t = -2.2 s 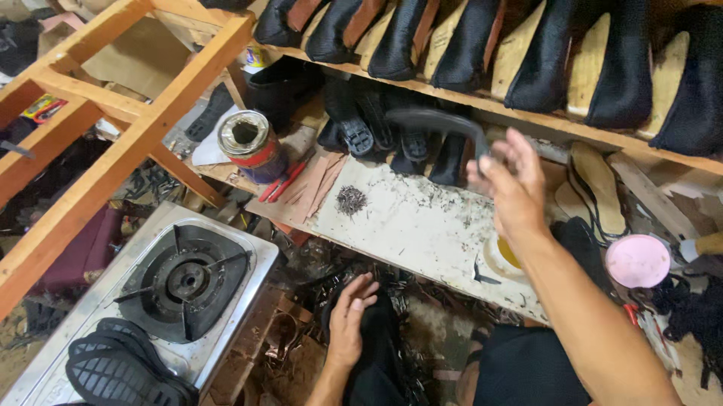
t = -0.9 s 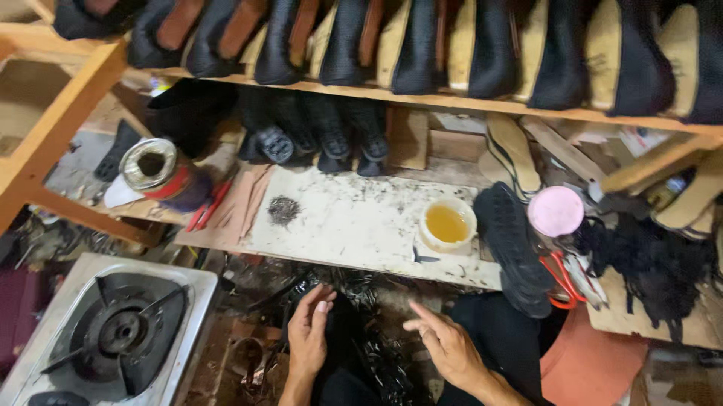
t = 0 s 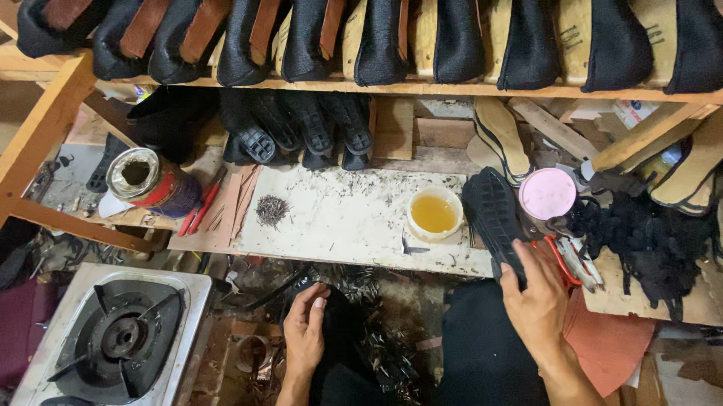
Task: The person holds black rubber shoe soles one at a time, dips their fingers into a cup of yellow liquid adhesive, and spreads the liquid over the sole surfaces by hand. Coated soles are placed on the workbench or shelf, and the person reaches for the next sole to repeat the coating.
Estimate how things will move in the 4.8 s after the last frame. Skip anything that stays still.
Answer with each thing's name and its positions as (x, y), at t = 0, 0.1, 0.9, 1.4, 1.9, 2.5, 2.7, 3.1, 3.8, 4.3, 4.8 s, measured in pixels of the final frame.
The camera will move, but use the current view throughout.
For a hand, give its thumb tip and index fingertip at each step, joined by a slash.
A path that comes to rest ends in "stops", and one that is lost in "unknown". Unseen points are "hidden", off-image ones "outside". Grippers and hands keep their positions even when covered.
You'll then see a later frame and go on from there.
black rubber shoe sole: (498, 223) (498, 223) (385, 281) (369, 292) (354, 311) (363, 323) (369, 330) (375, 333) (367, 308) (356, 297) (344, 310)
left hand: (320, 293)/(322, 277) (321, 293)/(322, 278) (338, 276)/(394, 257) (361, 284)/(384, 269) (360, 299)/(366, 289) (370, 297)/(381, 272) (378, 305)/(390, 279) (380, 307)/(392, 281) (382, 316)/(389, 280) (370, 304)/(376, 278) (359, 314)/(365, 284)
right hand: (506, 267)/(518, 243) (506, 267)/(524, 240) (430, 347)/(436, 329) (424, 356)/(430, 321) (422, 245)/(432, 208) (420, 307)/(404, 281) (423, 293)/(399, 282) (423, 294)/(399, 282) (413, 296)/(400, 274) (413, 301)/(392, 299) (429, 236)/(441, 219)

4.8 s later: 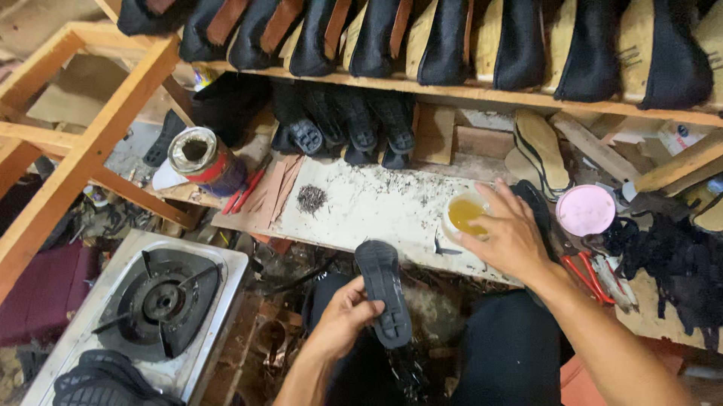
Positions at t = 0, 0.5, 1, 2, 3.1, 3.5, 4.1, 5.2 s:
black rubber shoe sole: (384, 293) (405, 285) (395, 259) (413, 306) (417, 313) (410, 289) (409, 301) (404, 262)
left hand: (385, 308)/(392, 279) (400, 305)/(413, 269) (400, 275)/(401, 248) (417, 315)/(419, 283) (413, 308)/(427, 268) (404, 280)/(404, 255) (404, 301)/(412, 269) (407, 286)/(395, 237)
right hand: (460, 240)/(473, 225) (440, 314)/(421, 308) (443, 317)/(419, 309) (438, 246)/(446, 219) (458, 269)/(430, 253) (442, 314)/(430, 299) (446, 302)/(420, 283) (452, 296)/(432, 287)

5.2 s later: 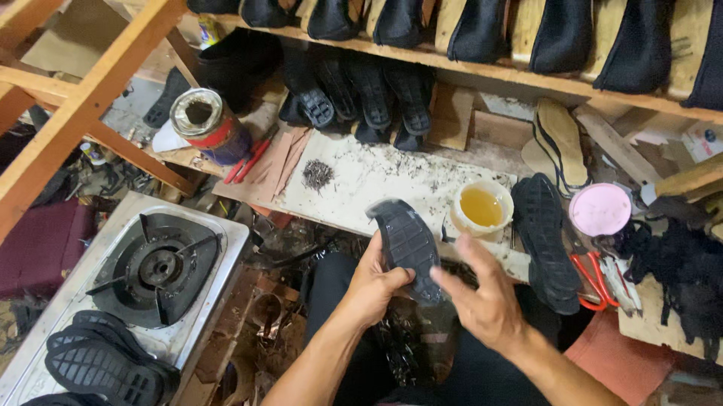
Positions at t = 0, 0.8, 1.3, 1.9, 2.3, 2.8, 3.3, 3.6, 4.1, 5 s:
black rubber shoe sole: (408, 248) (401, 327) (379, 309) (399, 304) (401, 291) (382, 263) (425, 184) (480, 117) (452, 110) (453, 125)
left hand: (409, 272)/(402, 222) (350, 281)/(402, 272) (321, 277)/(389, 257) (338, 267)/(413, 252) (340, 254)/(408, 237) (325, 240)/(369, 210) (316, 250)/(331, 220) (337, 266)/(338, 246) (345, 265)/(345, 248) (347, 249)/(350, 232)
right hand: (455, 286)/(436, 275) (436, 289)/(417, 243) (469, 228)/(482, 219) (426, 296)/(415, 276) (408, 318)/(401, 287) (390, 343)/(390, 303) (462, 221)/(468, 183) (465, 123)/(506, 83) (416, 139)/(441, 88) (541, 157)/(578, 110)

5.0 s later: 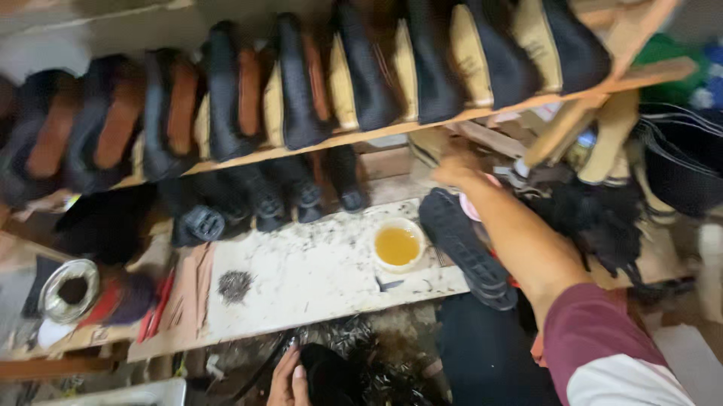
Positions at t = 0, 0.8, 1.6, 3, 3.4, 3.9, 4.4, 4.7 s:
black rubber shoe sole: (463, 245) (463, 245) (463, 245) (463, 245) (463, 245) (461, 240) (443, 253) (327, 351)
stack of tan insoles: (435, 149) (432, 160) (497, 207) (629, 28) (652, 40) stops
left hand: (299, 345)/(295, 326) (301, 341)/(297, 324) (310, 336)/(302, 319) (308, 346)/(302, 329) (311, 350)/(308, 336) (309, 354)/(305, 339) (348, 356)/(340, 323) (331, 343)/(347, 332)
right hand: (430, 173)/(438, 122) (438, 191)/(428, 127) (511, 258)/(529, 198) (610, 21)/outside (504, 242)/(509, 208) (471, 277)/(471, 242) (463, 311)/(464, 263) (402, 318)/(397, 291)

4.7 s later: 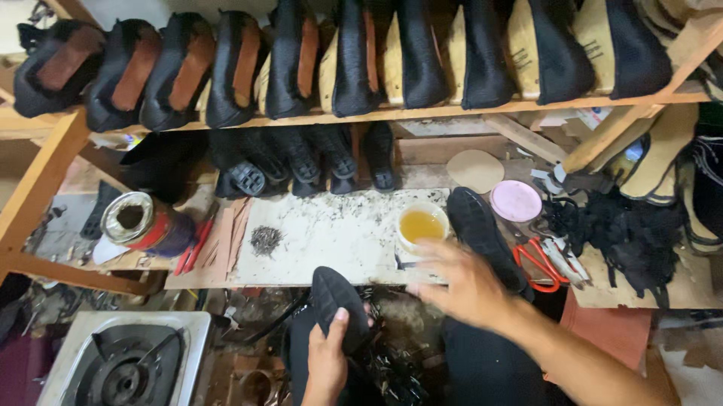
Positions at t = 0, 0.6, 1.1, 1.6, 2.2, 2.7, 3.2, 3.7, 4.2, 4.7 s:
black rubber shoe sole: (339, 309) (361, 341) (383, 343) (379, 326) (385, 314) (388, 321) (372, 292) (356, 286) (396, 342) (371, 336)
left hand: (342, 308)/(358, 302) (350, 316)/(359, 297) (374, 319)/(387, 292) (368, 307)/(378, 286) (384, 338)/(386, 298) (386, 338)/(388, 294) (374, 315)/(369, 275) (380, 320)/(357, 283) (396, 348)/(399, 311) (372, 334)/(367, 301)
right hand: (413, 295)/(412, 270) (430, 259)/(437, 249) (424, 300)/(394, 292) (422, 339)/(396, 333) (425, 326)/(394, 316) (427, 318)/(403, 313) (424, 323)/(400, 318) (414, 319)/(411, 275) (406, 294)/(391, 257) (426, 252)/(437, 244)

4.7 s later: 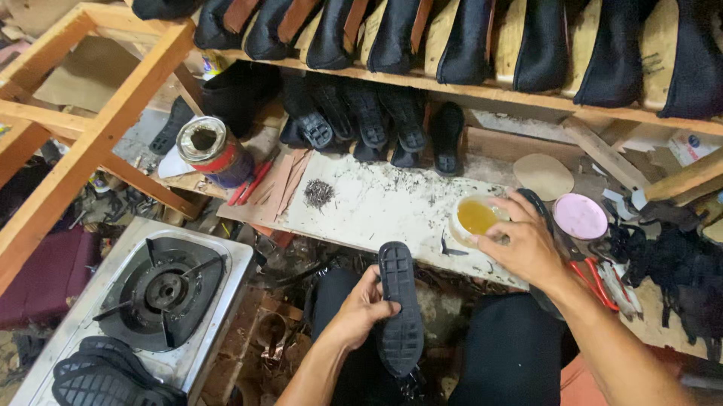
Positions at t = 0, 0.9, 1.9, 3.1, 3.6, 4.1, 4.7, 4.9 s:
black rubber shoe sole: (399, 309) (417, 314) (418, 291) (393, 316) (381, 324) (406, 315) (407, 304) (407, 289)
left hand: (398, 308)/(400, 276) (416, 305)/(419, 265) (413, 313)/(417, 258) (366, 293)/(400, 274) (334, 293)/(394, 270) (351, 282)/(418, 261) (356, 267)/(420, 247) (355, 254)/(415, 231)
right hand: (472, 244)/(484, 240) (457, 305)/(432, 292) (459, 296)/(438, 278) (455, 299)/(445, 246) (463, 248)/(475, 224) (428, 323)/(420, 295) (426, 327)/(415, 302) (408, 362)/(397, 324)

